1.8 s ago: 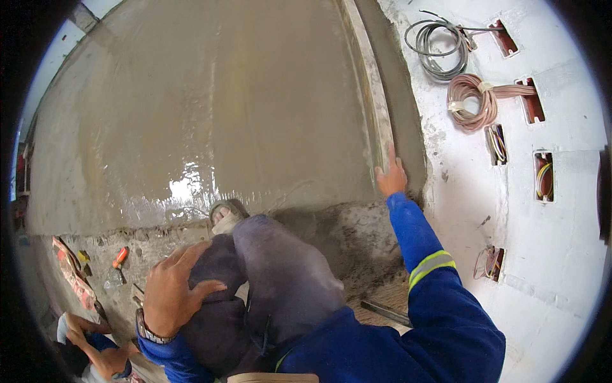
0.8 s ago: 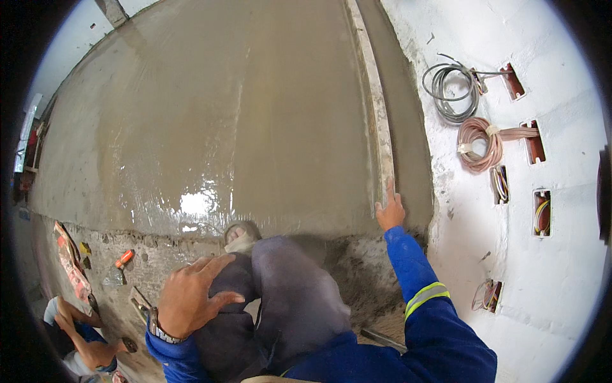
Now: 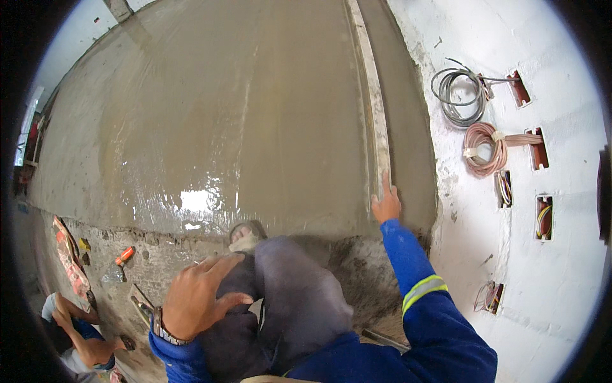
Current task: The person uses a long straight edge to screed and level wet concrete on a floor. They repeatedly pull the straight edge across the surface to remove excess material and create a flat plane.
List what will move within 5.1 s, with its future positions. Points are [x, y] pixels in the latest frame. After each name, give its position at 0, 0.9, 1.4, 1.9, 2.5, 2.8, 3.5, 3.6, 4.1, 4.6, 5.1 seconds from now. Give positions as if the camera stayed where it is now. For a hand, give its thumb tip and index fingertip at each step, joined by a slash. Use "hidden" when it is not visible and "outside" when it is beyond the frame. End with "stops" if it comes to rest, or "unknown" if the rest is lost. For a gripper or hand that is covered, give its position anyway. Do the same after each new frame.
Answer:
long metal straight edge: [376, 96] [365, 97] [364, 94] [355, 93] [352, 89] [346, 94] [341, 109] [341, 112] [334, 122] [330, 121] [317, 98]
left hand: [252, 301]/[237, 258] [256, 304]/[240, 261] [256, 304]/[242, 260] [257, 307]/[241, 264] [254, 308]/[240, 266] [251, 305]/[238, 263] [251, 307]/[240, 265] [252, 309]/[242, 267] [252, 313]/[238, 269] [257, 318]/[241, 274] [255, 318]/[236, 278]
right hand: [375, 200]/[389, 172] [364, 203]/[377, 174] [362, 199]/[375, 170] [354, 199]/[366, 169] [350, 200]/[362, 169] [346, 200]/[357, 169] [340, 203]/[351, 172] [338, 205]/[350, 173] [333, 215]/[343, 184] [328, 211]/[338, 180] [320, 211]/[328, 178]

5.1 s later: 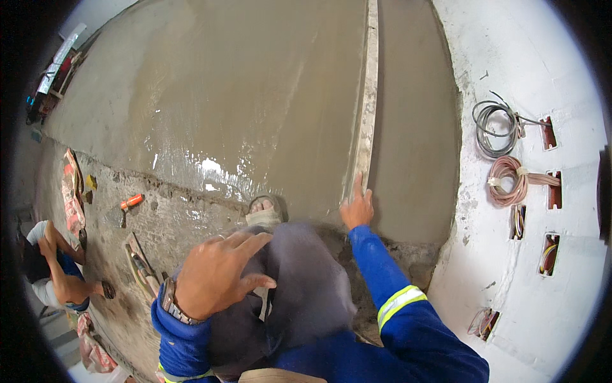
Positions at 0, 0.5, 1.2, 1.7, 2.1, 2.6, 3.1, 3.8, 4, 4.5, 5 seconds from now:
long metal straight edge: [370, 96] [366, 91] [359, 85] [356, 79] [356, 95] [350, 83] [343, 84] [337, 84] [334, 86] [329, 82] [324, 83]
left hand: [273, 284]/[265, 237] [275, 290]/[266, 240] [276, 298]/[265, 251] [238, 307]/[221, 266] [213, 303]/[198, 261] [215, 300]/[202, 257] [216, 302]/[202, 260] [214, 294]/[200, 253] stops
right hand: [346, 202]/[362, 172] [344, 201]/[359, 172] [338, 200]/[352, 170] [336, 189]/[364, 163] [340, 193]/[366, 168] [336, 190]/[361, 164] [328, 194]/[353, 168] [321, 191]/[346, 164] [320, 189]/[344, 163] [315, 185]/[341, 158] [311, 186]/[336, 158]

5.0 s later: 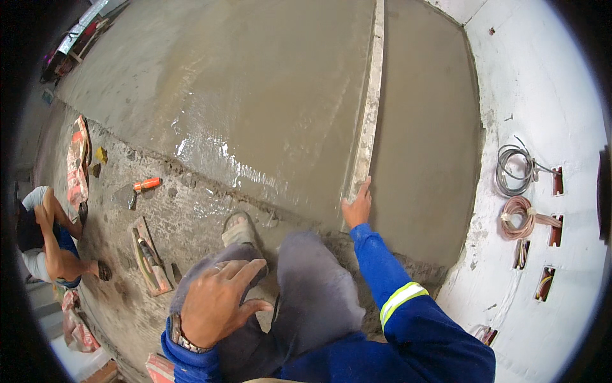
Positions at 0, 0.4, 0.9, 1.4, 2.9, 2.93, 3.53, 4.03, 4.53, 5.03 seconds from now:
long metal straight edge: [373, 101] [368, 99] [362, 100] [355, 103] [336, 83] [337, 82] [330, 83] [326, 81] [321, 78] [314, 78]
left hand: [270, 308]/[259, 261] [269, 307]/[257, 260] [268, 312]/[256, 264] [264, 307]/[248, 262] [257, 307]/[241, 263] [259, 308]/[243, 263] [256, 308]/[240, 265] [258, 309]/[242, 265] [253, 310]/[236, 266] [253, 315]/[238, 268]
right hand: [345, 198]/[373, 175] [342, 196]/[370, 173] [337, 192]/[365, 167] [332, 194]/[360, 170] [318, 180]/[343, 154] [318, 178]/[344, 152] [310, 179]/[337, 152] [308, 173]/[334, 147] [303, 171]/[328, 144] [301, 171]/[325, 144]

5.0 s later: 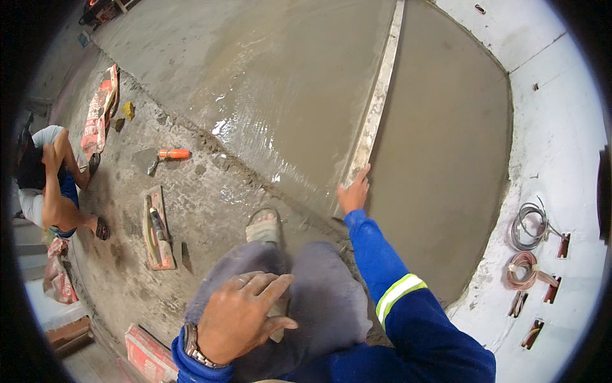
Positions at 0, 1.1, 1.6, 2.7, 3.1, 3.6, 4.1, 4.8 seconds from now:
long metal straight edge: [379, 96] [372, 94] [367, 95] [358, 93] [356, 89] [353, 83] [346, 83] [338, 86]
right hand: [342, 183]/[373, 163] [335, 181]/[366, 160] [332, 185]/[365, 164] [323, 178]/[354, 156] [323, 173]/[354, 151] [321, 173]/[351, 150] [316, 176]/[348, 152] [310, 172]/[340, 148]

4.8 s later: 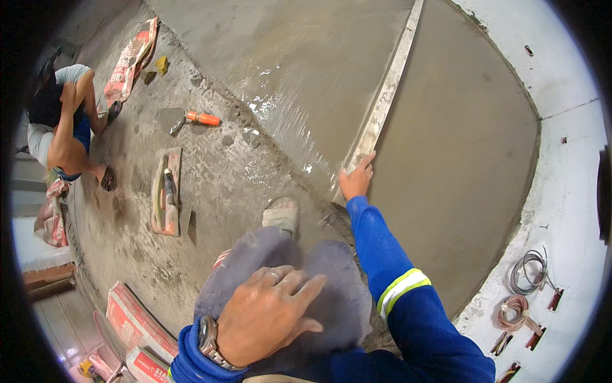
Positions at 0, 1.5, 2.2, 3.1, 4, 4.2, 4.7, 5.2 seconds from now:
long metal straight edge: [388, 92] [384, 60] [379, 69] [394, 93] [381, 81] [385, 82] [388, 84] [396, 89]
left hand: [317, 327]/[319, 281] [314, 208]/[325, 186] [331, 210]/[337, 190] [334, 200]/[344, 178] [371, 142]/[359, 110] [372, 145]/[362, 113] [373, 144]/[364, 111] [377, 148]/[371, 117]
right hand: [341, 169]/[376, 153] [350, 172]/[382, 152] [342, 167]/[372, 157] [360, 190]/[353, 194] [333, 185]/[350, 180] [334, 184]/[350, 180] [332, 179]/[348, 182] [334, 177]/[351, 182]

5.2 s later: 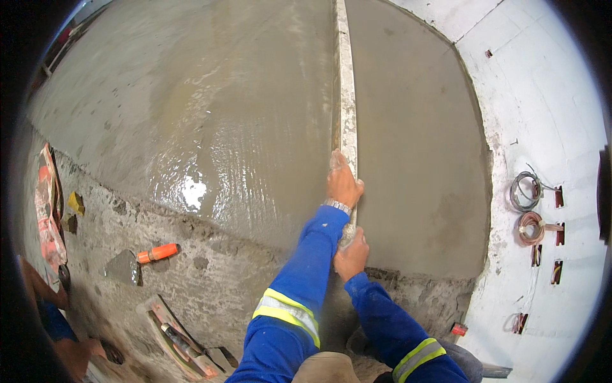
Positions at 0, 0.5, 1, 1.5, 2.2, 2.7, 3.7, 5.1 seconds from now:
long metal straight edge: [348, 107] [346, 104] [344, 93] [344, 92] [332, 88] [336, 90] [325, 87] [310, 85]
left hand: [358, 181]/[334, 152] [359, 184]/[335, 150] [355, 269]/[341, 228] [361, 249]/[346, 204] [344, 247]/[325, 203] [345, 247]/[325, 203] [339, 246]/[319, 202] [339, 243]/[315, 199]
right hand: [335, 236]/[352, 230] [331, 237]/[357, 217] [329, 232]/[358, 202] [330, 223]/[356, 195] [320, 217]/[346, 188] [325, 218]/[350, 188] [322, 210]/[341, 180] [314, 212]/[331, 180]

